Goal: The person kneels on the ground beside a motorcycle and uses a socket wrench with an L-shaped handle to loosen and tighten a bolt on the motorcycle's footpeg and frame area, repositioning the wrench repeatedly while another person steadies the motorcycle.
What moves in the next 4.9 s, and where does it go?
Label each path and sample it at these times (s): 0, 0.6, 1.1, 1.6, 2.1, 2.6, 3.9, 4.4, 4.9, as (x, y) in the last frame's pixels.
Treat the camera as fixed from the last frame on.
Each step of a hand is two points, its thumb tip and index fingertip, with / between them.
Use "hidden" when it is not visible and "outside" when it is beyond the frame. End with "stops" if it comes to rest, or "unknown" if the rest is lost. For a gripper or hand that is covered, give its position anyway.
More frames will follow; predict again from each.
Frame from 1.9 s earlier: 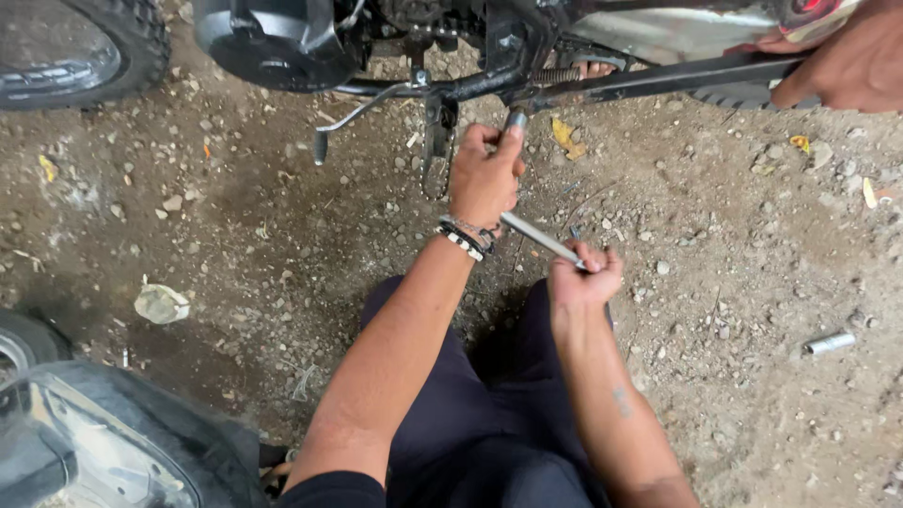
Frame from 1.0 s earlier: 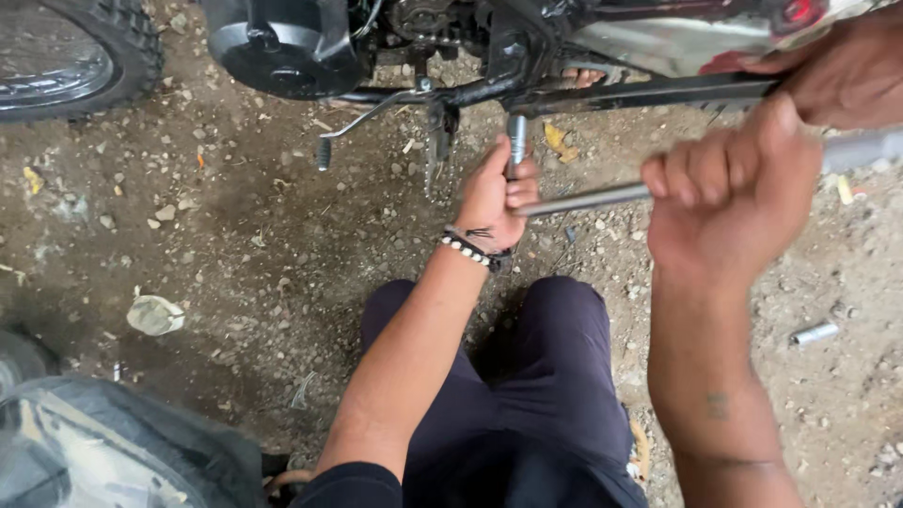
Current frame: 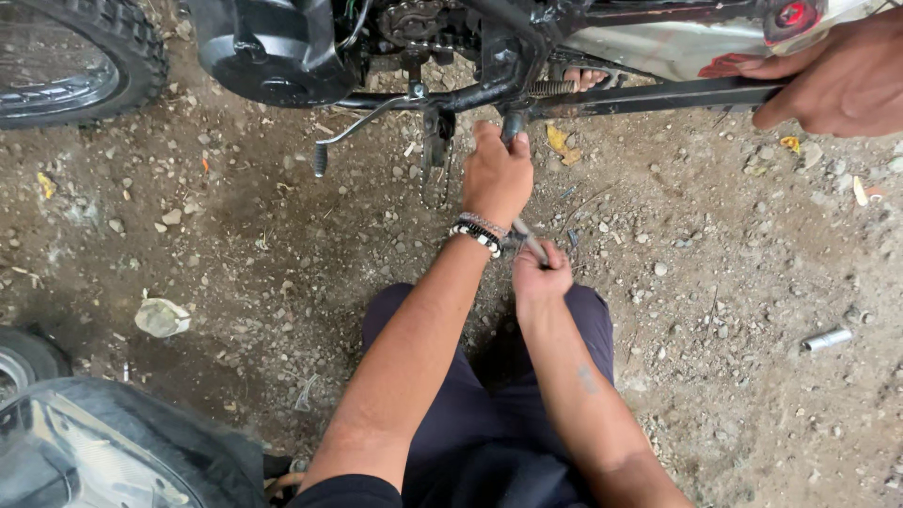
silver L-shaped socket wrench: (525, 234) (585, 179) (535, 237) (515, 241) (537, 232) (578, 202) (533, 239) (417, 123) (576, 254)
left hand: (521, 133)/(503, 139) (493, 144)/(523, 148) (513, 135)/(500, 150) (514, 140)/(501, 151) (517, 127)/(506, 145) (497, 150)/(516, 161) (516, 133)/(499, 149) (512, 139)/(536, 136) (506, 159)/(512, 172)
right hand: (572, 249)/(574, 261) (705, 42)/(692, 140) (601, 240)/(598, 250) (573, 242)/(570, 258) (619, 238)/(619, 253) (675, 132)/(669, 188) (600, 242)/(593, 262) (381, 96)/(415, 134) (710, 257)/(685, 291)

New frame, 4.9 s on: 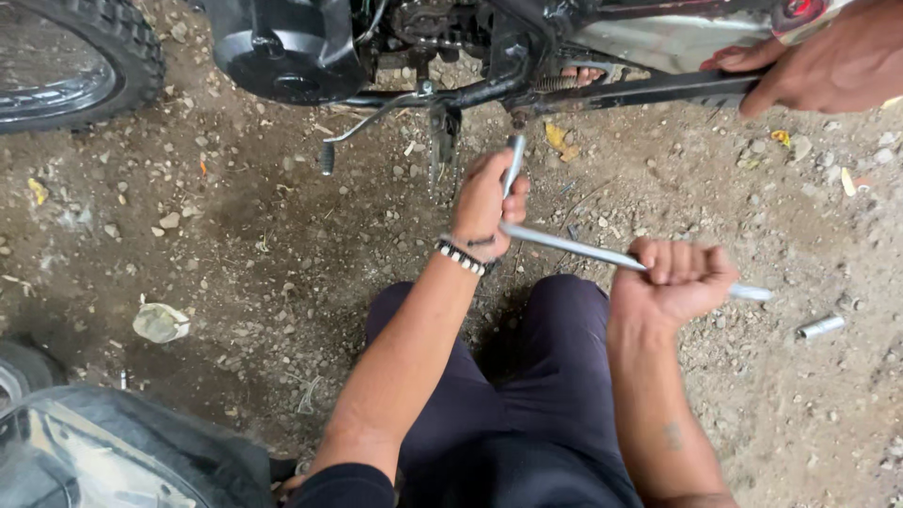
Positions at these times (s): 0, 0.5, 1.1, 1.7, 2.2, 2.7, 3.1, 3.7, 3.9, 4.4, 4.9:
silver L-shaped socket wrench: (578, 248) (520, 235) (510, 240) (560, 184) (544, 241) (509, 245) (543, 233) (537, 210) (590, 244) (523, 234) (599, 171)
left hand: (507, 156)/(513, 169) (516, 131)/(503, 144) (520, 123)/(497, 122) (495, 156)/(516, 162) (516, 137)/(512, 157) (520, 131)/(496, 128) (524, 127)/(504, 142) (484, 165)/(506, 175) (500, 152)/(514, 167) (508, 129)/(504, 146) (505, 125)/(523, 133)
right hand: (709, 248)/(686, 282) (571, 233)/(569, 252) (524, 227)/(528, 237) (607, 75)/(602, 106) (611, 236)/(608, 258) (533, 232)/(536, 252) (622, 238)/(616, 249) (573, 132)/(579, 170) (733, 223)/(705, 259) (573, 231)/(570, 244) (683, 53)/(674, 113)

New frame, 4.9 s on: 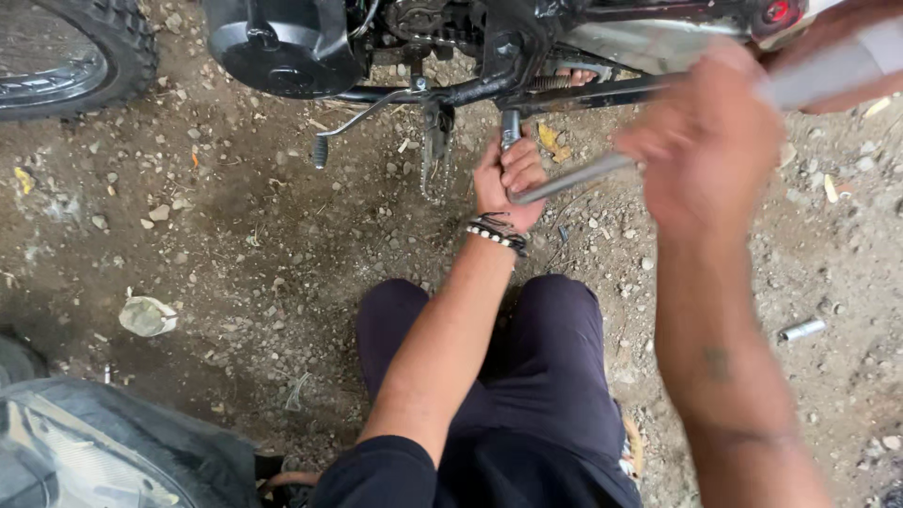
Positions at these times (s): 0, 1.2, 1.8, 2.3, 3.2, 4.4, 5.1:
silver L-shaped socket wrench: (590, 172) (530, 232) (570, 176) (511, 254) (510, 277) (512, 266) (512, 266)
left hand: (498, 126)/(517, 133) (511, 125)/(501, 140) (500, 119)/(523, 120) (508, 156)/(513, 160) (468, 238)/(461, 231) (534, 104)/(534, 114) (510, 178)/(514, 186)
right hand: (671, 58)/(661, 116) (570, 229)/(568, 238) (634, 51)/(628, 102) (509, 277)/(517, 289) (537, 227)/(534, 238) (625, 104)/(624, 111) (635, 92)/(623, 99)

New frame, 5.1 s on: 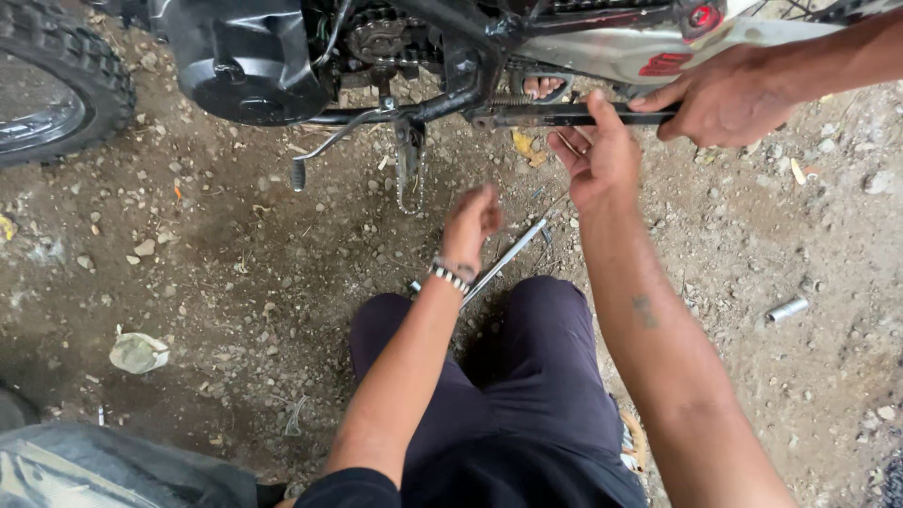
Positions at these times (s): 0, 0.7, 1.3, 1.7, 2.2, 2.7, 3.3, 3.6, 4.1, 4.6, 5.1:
left hand: (489, 185)/(495, 193) (474, 297)/(471, 298) (473, 297)/(471, 297) (498, 223)/(498, 205) (514, 110)/(513, 110) (514, 116)/(517, 117) (513, 111)/(519, 106) (510, 112)/(520, 110) (514, 102)/(522, 109) (526, 139)/(534, 143) (508, 103)/(519, 110)
right hand: (600, 93)/(590, 101) (538, 193)/(534, 186) (504, 191)/(502, 180) (581, 194)/(604, 171) (707, 113)/(688, 94) (667, 133)/(656, 104) (685, 101)/(700, 81) (694, 98)/(706, 78) (709, 82)/(715, 72) (672, 155)/(680, 135) (539, 100)/(546, 104)

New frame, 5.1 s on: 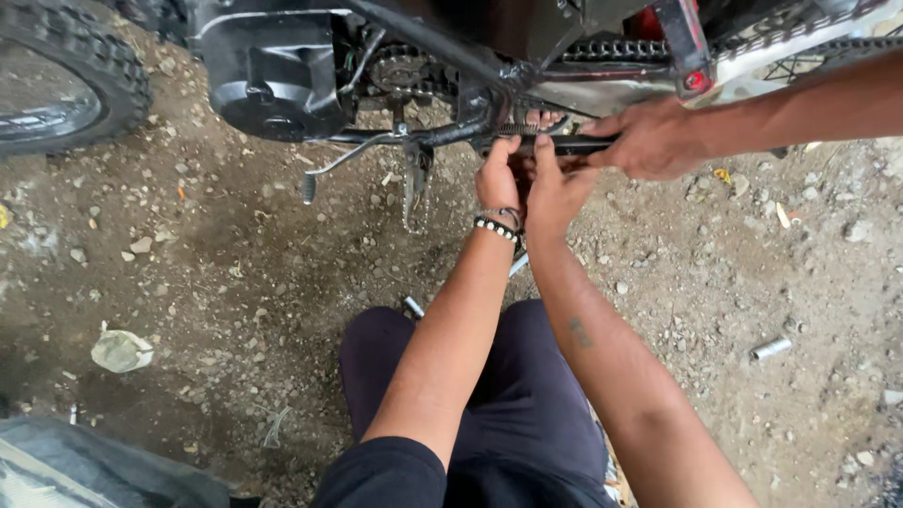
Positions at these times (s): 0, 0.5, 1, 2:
left hand: (512, 131)/(522, 138) (511, 135)/(517, 140) (508, 161)/(520, 177) (464, 311)/(468, 305)
right hand: (542, 130)/(548, 134) (523, 121)/(529, 115) (600, 154)/(591, 125) (569, 75)/(567, 78)

